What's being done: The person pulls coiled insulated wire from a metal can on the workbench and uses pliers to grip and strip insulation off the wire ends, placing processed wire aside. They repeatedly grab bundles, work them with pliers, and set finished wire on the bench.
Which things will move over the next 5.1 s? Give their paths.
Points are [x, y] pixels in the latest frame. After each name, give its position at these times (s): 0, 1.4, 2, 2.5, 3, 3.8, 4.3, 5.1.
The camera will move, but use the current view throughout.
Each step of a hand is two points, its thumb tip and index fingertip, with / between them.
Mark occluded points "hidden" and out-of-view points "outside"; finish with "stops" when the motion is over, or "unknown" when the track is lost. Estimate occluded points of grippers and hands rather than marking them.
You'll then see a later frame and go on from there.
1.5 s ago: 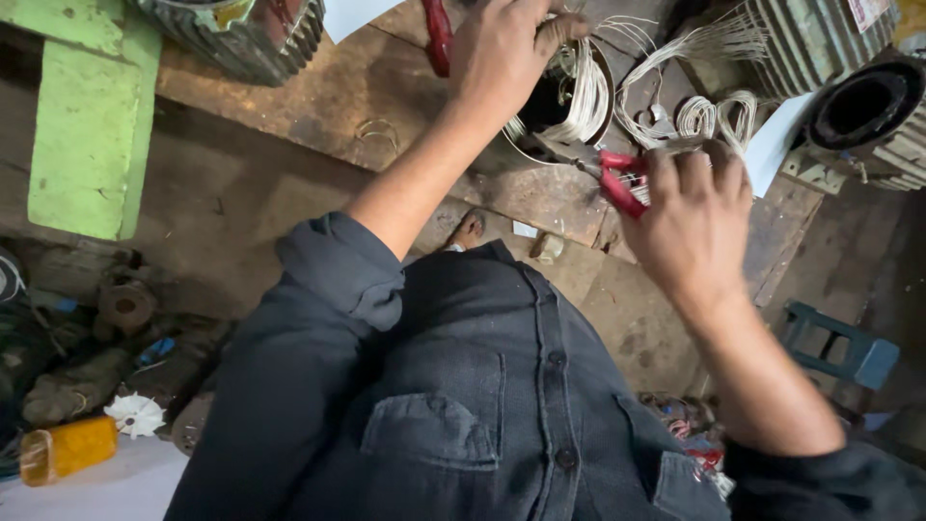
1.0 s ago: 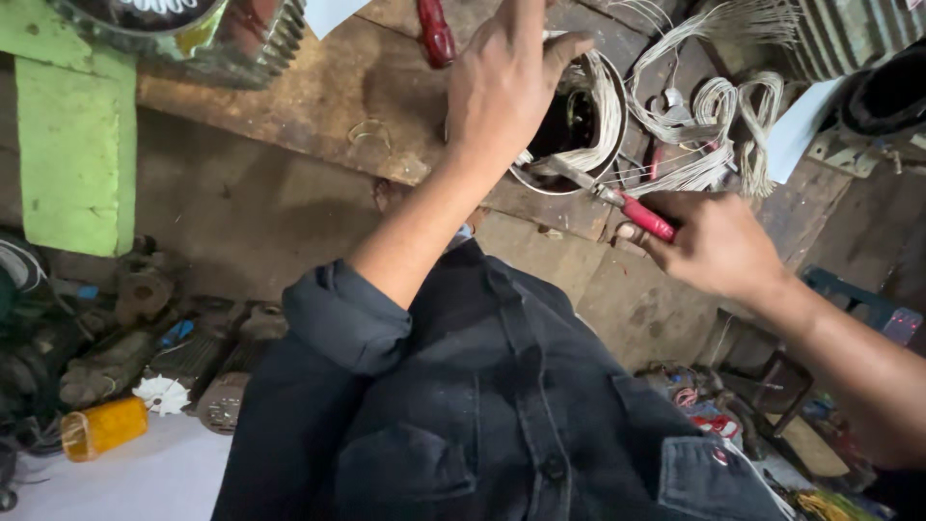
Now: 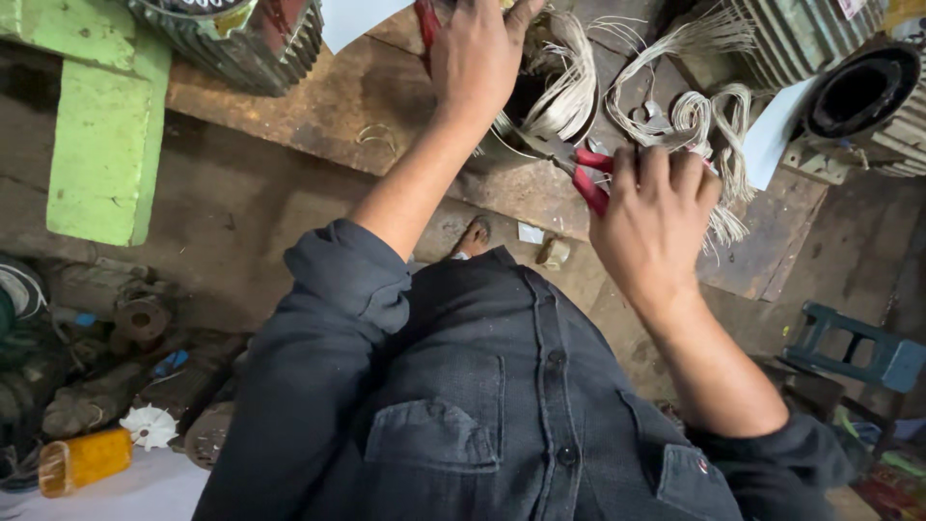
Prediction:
red-handled pliers: [574, 162] [590, 172] [669, 240] [697, 272] [683, 271] [650, 263] [633, 254] [583, 182]
cylindrical metal can (motor stator): [538, 101] [528, 90] [536, 113] [536, 113] [536, 113] [532, 107] [537, 119] [539, 128]
white wire bundle: [569, 84] [576, 58] [660, 90] [710, 110] [594, 90] stops
white wire bundle: hidden [463, 70] [463, 70] [463, 70] hidden hidden [537, 161] [518, 157]
left hand: outside [590, 103]/[557, 70] unknown
right hand: [589, 180]/[628, 148] [596, 207]/[600, 179] [666, 264]/[661, 259] [693, 288]/[687, 283] [677, 290]/[684, 273] [642, 285]/[653, 269] [623, 279]/[636, 263] [596, 168]/[599, 161]

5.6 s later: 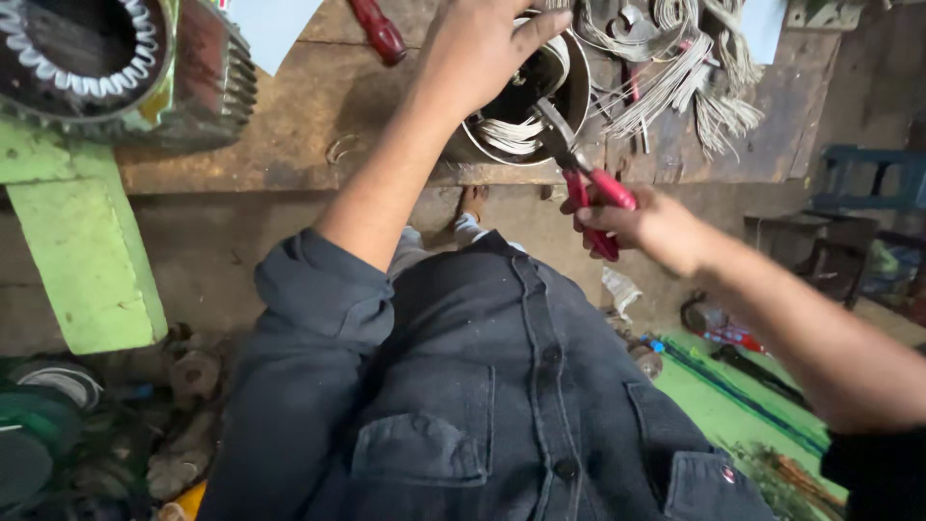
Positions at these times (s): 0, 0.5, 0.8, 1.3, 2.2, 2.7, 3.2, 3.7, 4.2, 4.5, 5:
red-handled pliers: [576, 168] [565, 163] [607, 212] [590, 198] [572, 163] [536, 166] [572, 196] [551, 166] [528, 148] [558, 149] [537, 145]
cylindrical metal can (motor stator): [524, 98] [537, 85] [547, 75] [528, 90] [524, 83] [522, 84] [532, 71] [528, 65] [514, 66] [517, 70] [508, 71]
white wire bundle: [508, 136] [511, 133] [515, 134] [522, 136] [524, 129] [526, 125] [518, 122] [511, 118] [504, 113] [535, 94] [515, 114]
right hand: [592, 217]/[586, 206] [544, 176]/[552, 155] [613, 244]/[608, 243] [602, 249]/[583, 234] [593, 199]/[543, 184] [523, 196]/[541, 157] [596, 250]/[546, 212] [554, 195]/[536, 201] [507, 180]/[525, 136] [576, 204]/[522, 165] [515, 187]/[517, 162]

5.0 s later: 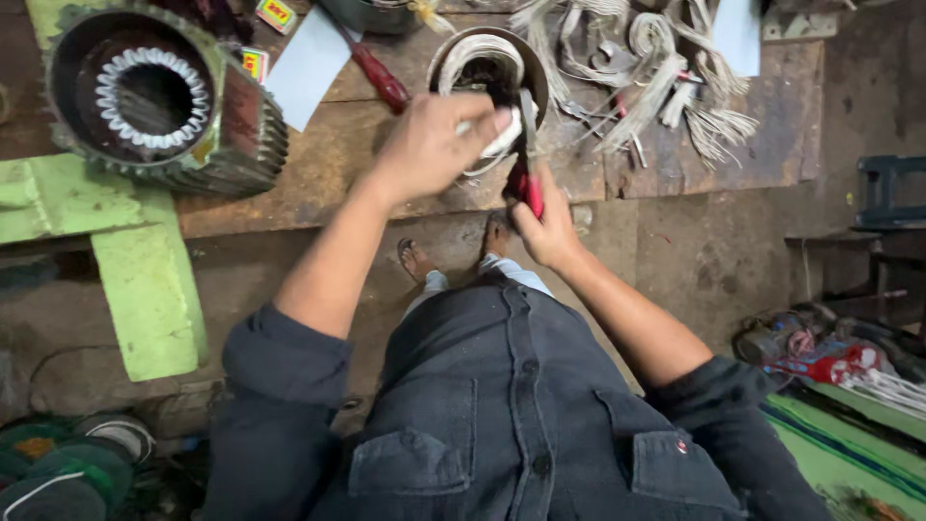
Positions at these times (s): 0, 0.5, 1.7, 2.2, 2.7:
red-handled pliers: [528, 162] [572, 118] [539, 165] [526, 127] [530, 118]
cylindrical metal can (motor stator): [486, 94] [488, 92] [497, 82] [476, 76] hidden
white wire bundle: [502, 135] [516, 88] [554, 74] [544, 24] hidden
left hand: [510, 106]/[481, 127] [504, 131]/[495, 92] [555, 98]/[530, 86] [553, 43]/[523, 8] unknown
right hand: [513, 201]/[513, 180] [574, 168]/[587, 123] [540, 187]/[565, 149] [559, 147]/[561, 90] [572, 141]/[570, 74]

